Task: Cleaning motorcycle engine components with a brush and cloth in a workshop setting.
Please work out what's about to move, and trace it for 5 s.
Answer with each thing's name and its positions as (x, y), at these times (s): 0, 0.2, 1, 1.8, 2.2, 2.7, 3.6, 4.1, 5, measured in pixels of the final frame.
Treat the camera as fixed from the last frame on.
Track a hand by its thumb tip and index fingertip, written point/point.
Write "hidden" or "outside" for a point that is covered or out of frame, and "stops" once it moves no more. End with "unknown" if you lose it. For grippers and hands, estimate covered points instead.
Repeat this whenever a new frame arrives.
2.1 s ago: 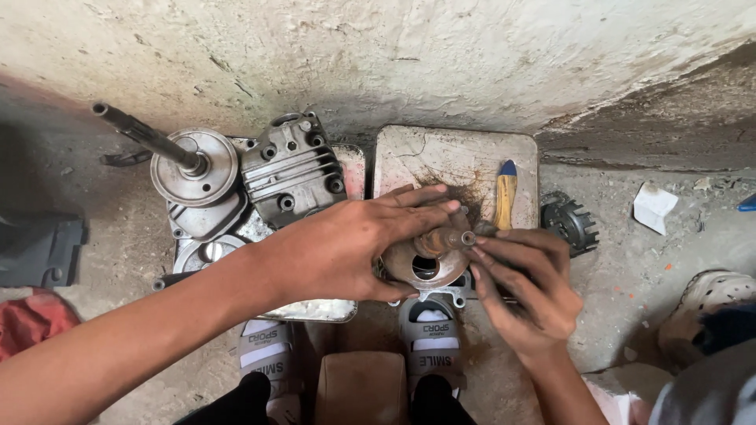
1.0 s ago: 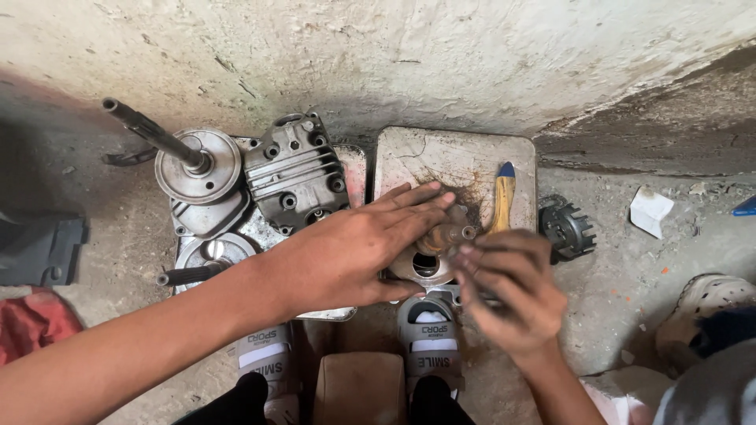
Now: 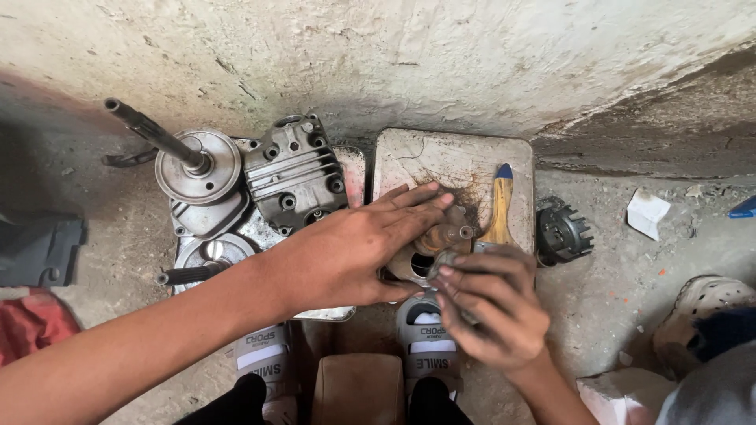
folded piece of grey-brown sandpaper: (444, 267) (474, 251) (449, 268) (457, 267) (445, 271) (487, 230) (448, 267) (457, 259) (453, 262)
right hand: (438, 295)/(446, 284) (462, 263)/(471, 258) (443, 293)/(449, 287) (449, 290)/(457, 284) (441, 296)/(448, 289) (483, 249)/(488, 247) (445, 292)/(452, 285) (458, 271)/(466, 268) (454, 283)/(463, 282)

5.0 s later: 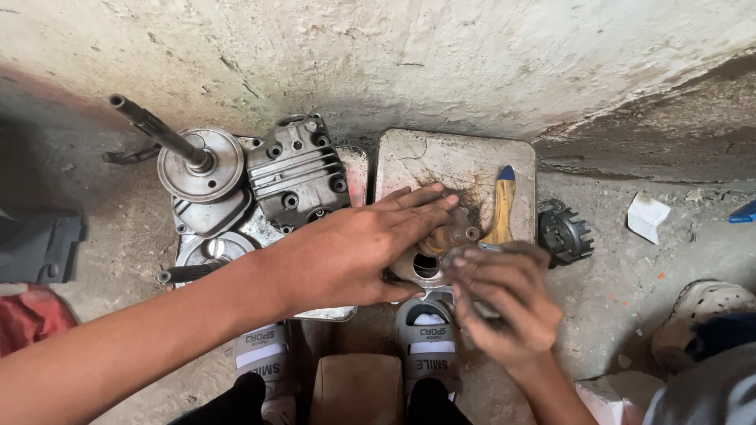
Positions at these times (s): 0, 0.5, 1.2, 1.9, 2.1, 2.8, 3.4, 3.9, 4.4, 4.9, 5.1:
folded piece of grey-brown sandpaper: (454, 262) (479, 227) (450, 258) (441, 270) (445, 265) (454, 263) (472, 251) (450, 267) (437, 276) (473, 241) (430, 280)
left hand: (413, 300)/(451, 205) (432, 298)/(421, 178) (417, 293)/(437, 203) (415, 294)/(435, 205) (416, 295)/(433, 207) (404, 294)/(436, 207) (407, 297)/(436, 202) (405, 295)/(444, 193) (402, 294)/(442, 200) stops
right hand: (455, 283)/(464, 282) (473, 253)/(480, 244) (452, 279)/(459, 274) (444, 289)/(453, 283) (444, 289)/(451, 284) (453, 281)/(460, 281) (464, 263)/(473, 263) (450, 290)/(458, 289) (438, 298)/(446, 298) (466, 256)/(477, 253) (433, 305)/(440, 299)

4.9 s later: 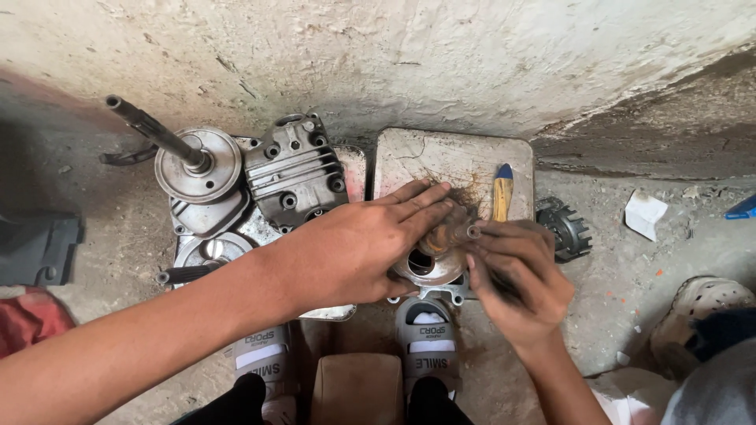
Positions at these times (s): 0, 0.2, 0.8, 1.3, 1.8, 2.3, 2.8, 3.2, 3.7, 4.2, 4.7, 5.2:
folded piece of grey-brown sandpaper: (475, 240) (431, 278) (455, 263) (435, 275) (472, 251) (450, 268) (436, 278) (450, 271) (475, 248) (440, 275) (459, 256) (444, 268)
right hand: (468, 255)/(479, 252) (434, 304)/(442, 298) (453, 276)/(460, 266) (435, 298)/(443, 283) (463, 261)/(474, 251) (446, 286)/(452, 281) (437, 301)/(443, 295) (447, 287)/(453, 279) (467, 259)/(476, 257) (443, 298)/(449, 291) (458, 268)/(467, 264) (446, 284)/(453, 281)

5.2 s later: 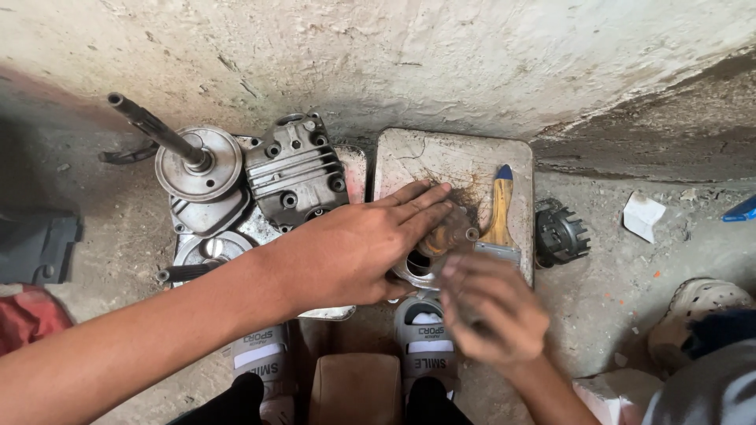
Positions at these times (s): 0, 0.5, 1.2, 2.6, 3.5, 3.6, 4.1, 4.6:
paintbrush with yellow, blue-tipped handle: (499, 229) (499, 229) (499, 229) (499, 229) (526, 239) (566, 234) (562, 279) (502, 285)
folded piece of grey-brown sandpaper: (442, 269) (429, 282) (428, 281) (503, 221) (482, 205) stops
right hand: (444, 285)/(450, 282) (431, 314)/(439, 301) (430, 300)/(439, 299) (518, 203)/(513, 199) (528, 228)/(536, 232) (579, 224)/(585, 223) (538, 272)/(567, 248) (450, 310)/(487, 259)

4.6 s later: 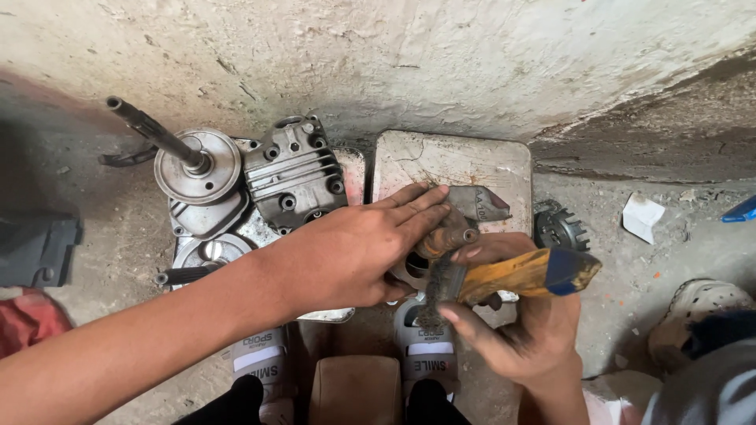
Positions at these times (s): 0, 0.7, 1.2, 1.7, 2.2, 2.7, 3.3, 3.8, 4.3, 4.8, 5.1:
paintbrush with yellow, blue-tipped handle: (494, 280) (491, 306) (515, 306) (559, 249) (565, 262) (547, 310) (573, 270) (576, 289) (560, 216) (516, 239) (505, 241)
right hand: (447, 308)/(482, 257) (479, 296)/(511, 274) (487, 284)/(509, 273) (529, 245)/(554, 240) (534, 255)/(550, 248) (514, 296)/(539, 284) (549, 274)/(580, 266) (553, 275)/(574, 268) (565, 205)/(561, 185) (512, 235)/(520, 235) (495, 233)/(516, 217)

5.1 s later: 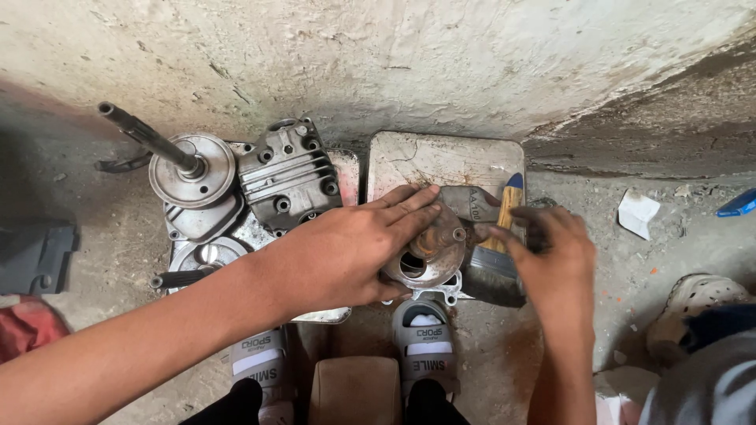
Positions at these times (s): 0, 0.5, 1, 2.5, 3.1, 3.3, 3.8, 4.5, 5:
folded piece of grey-brown sandpaper: (470, 203) (501, 202) (434, 276) (441, 268) (457, 258) (456, 255) (428, 279) (431, 275) (452, 260)
right hand: (493, 231)/(514, 214) (512, 227)/(522, 217) (430, 304)/(429, 285) (451, 280)/(445, 279) (474, 271)/(463, 263) (464, 261)/(462, 257) (431, 301)/(431, 293) (431, 304)/(430, 291) (460, 271)/(457, 260)

